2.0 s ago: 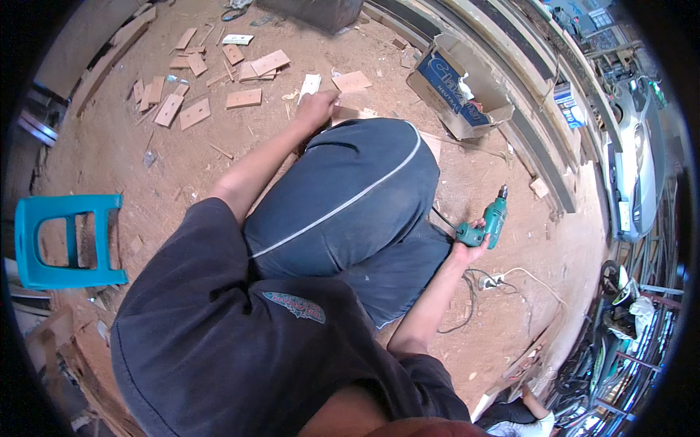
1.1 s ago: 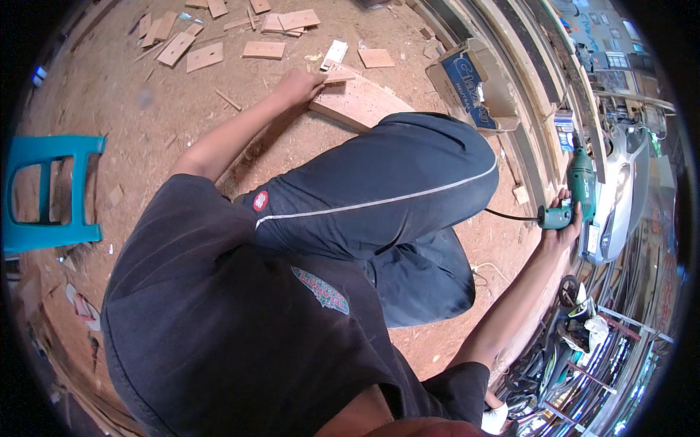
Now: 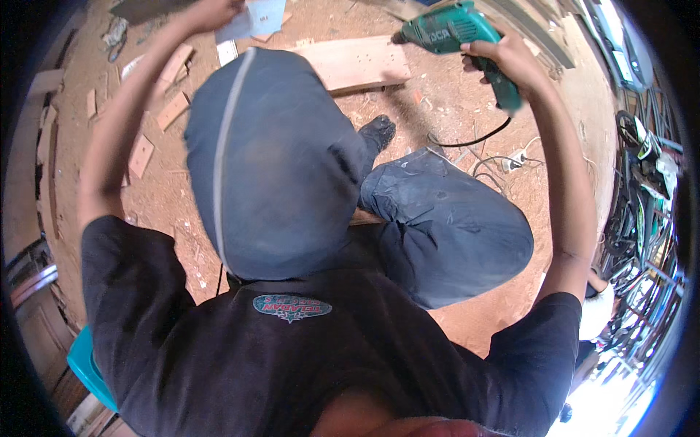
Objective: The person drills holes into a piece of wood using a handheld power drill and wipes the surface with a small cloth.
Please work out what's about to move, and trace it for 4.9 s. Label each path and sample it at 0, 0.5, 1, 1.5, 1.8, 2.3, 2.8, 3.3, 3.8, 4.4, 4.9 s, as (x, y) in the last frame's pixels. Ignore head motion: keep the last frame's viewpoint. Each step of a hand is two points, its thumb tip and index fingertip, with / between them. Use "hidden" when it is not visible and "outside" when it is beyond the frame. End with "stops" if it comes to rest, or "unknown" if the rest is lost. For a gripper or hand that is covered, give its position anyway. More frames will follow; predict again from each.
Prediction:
teal corded power drill: (448, 29) outside outside (396, 16) (402, 10) outside (412, 4) (406, 6) (406, 7) (440, 37) (435, 39)
small flat wooden piece: (254, 19) (233, 32) (211, 50) (190, 69) (180, 79) (165, 97) (158, 100) (149, 99) (138, 98) (303, 48) (299, 64)
left hand: (236, 10)/(234, 8) (231, 4)/(220, 5) (187, 50)/(186, 45) (168, 123)/(166, 118) (168, 146)/(167, 142) (143, 111)/(143, 111) (131, 137)/(132, 138) (128, 154)/(130, 156) (120, 106)/(119, 110) (276, 63)/(291, 48) (275, 81)/(285, 65)
right hand: (465, 46)/(466, 40) outside outside (411, 21)/(410, 17) (413, 13)/(418, 16) outside (421, 4)/(423, 8) (418, 8)/(422, 12) (417, 12)/(422, 16) (447, 49)/(446, 38) (450, 57)/(442, 48)

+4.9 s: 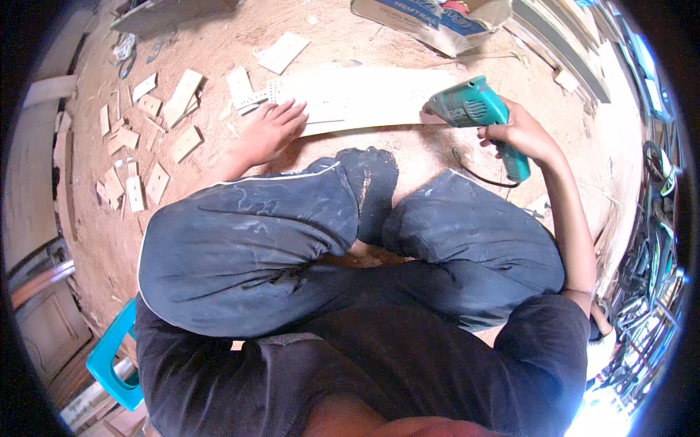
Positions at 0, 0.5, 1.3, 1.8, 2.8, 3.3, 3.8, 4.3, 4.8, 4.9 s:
teal corded power drill: (470, 104) (473, 135) (483, 114) (480, 106) (469, 92) (469, 93) (467, 84) (467, 83) (463, 86) (462, 85)
small flat wooden piece: (319, 113) (333, 45) (334, 106) (333, 106) (336, 105) stops
left hand: (295, 133)/(305, 114) (327, 57)/(325, 45) (319, 110)/(325, 90) (314, 111)/(325, 91) (311, 128)/(329, 90) (314, 119)/(328, 90) (310, 134)/(330, 90) stops
right hand: (483, 132)/(477, 112) (481, 166)/(481, 168) (502, 132)/(494, 142) (504, 131)/(495, 134) (492, 117)/(485, 120) (490, 118)/(486, 124) (485, 107)/(488, 117) (487, 106)/(489, 115) (482, 107)/(486, 117) (481, 107)/(486, 117)

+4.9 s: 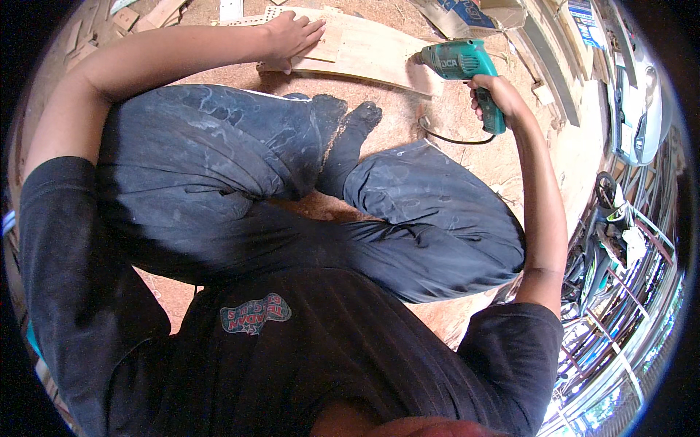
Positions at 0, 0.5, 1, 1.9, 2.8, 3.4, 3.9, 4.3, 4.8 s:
teal corded power drill: (458, 59) (455, 60) (454, 60) (490, 71) (524, 111) (519, 107) (519, 105) (483, 87) (473, 72)
small flat wooden piece: (325, 46) (322, 45) (321, 45) (321, 47) (381, 60) (414, 7) outside (329, 54) (326, 65)
left hand: (284, 69)/(322, 27) (285, 67)/(320, 29) (285, 69)/(320, 29) (285, 70)/(318, 31) (382, 49)/(381, 39) (407, 6)/outside outside (300, 55)/(311, 49) (298, 61)/(322, 55)
right hand: (471, 83)/(472, 93) (468, 82)/(468, 91) (467, 83)/(464, 91) (507, 100)/(500, 102) (529, 128)/(519, 129) (525, 131)/(517, 134) (520, 120)/(512, 124) (492, 108)/(482, 112) (487, 99)/(478, 101)

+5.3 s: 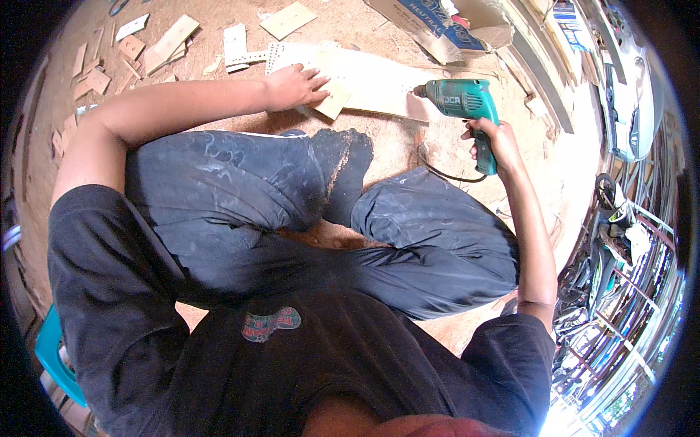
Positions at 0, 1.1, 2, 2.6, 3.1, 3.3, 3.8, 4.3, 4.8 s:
right hand: (475, 122)/(469, 126) (475, 124)/(468, 128) (472, 128)/(466, 135) (471, 121)/(467, 130) (465, 122)/(465, 132) (461, 123)/(463, 132) (459, 125)/(460, 133) (460, 123)/(457, 128) (470, 118)/(465, 125)

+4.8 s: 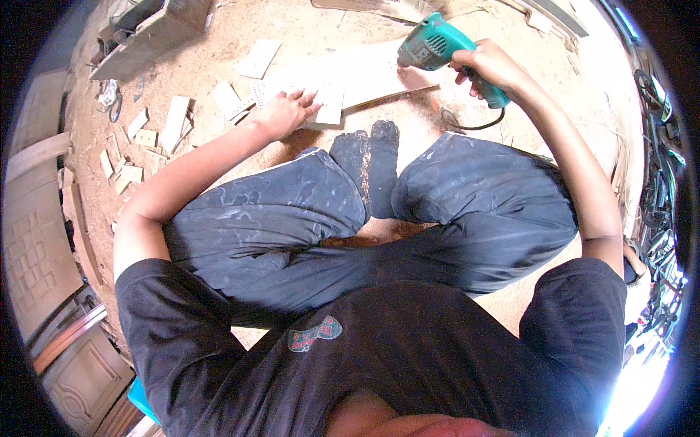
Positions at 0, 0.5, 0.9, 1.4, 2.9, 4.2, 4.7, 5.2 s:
teal corded power drill: (433, 45) (432, 39) (430, 38) (428, 41) (424, 45) (415, 41) (415, 50) (417, 55)
right hand: (453, 60)/(456, 70) (448, 56)/(453, 66) (449, 56)/(452, 65) (446, 58)/(448, 66) (441, 64)/(448, 72) (433, 36)/(442, 44) (427, 37)/(435, 45) (425, 45)/(435, 51)

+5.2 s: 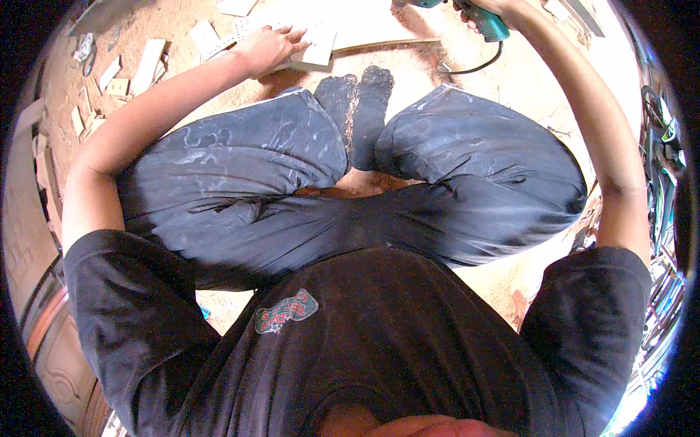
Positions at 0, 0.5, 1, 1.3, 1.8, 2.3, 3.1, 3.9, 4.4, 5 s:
teal corded power drill: (431, 2) (430, 4) (430, 4) outside outside outside outside outside outside (443, 2)
right hand: outside/(452, 2) outside/(454, 4) outside/(450, 4) outside/(442, 1) outside outside/(457, 1) (491, 7)/(489, 17) (476, 10)/(475, 22) (467, 10)/(470, 21) (461, 25)/(463, 34)

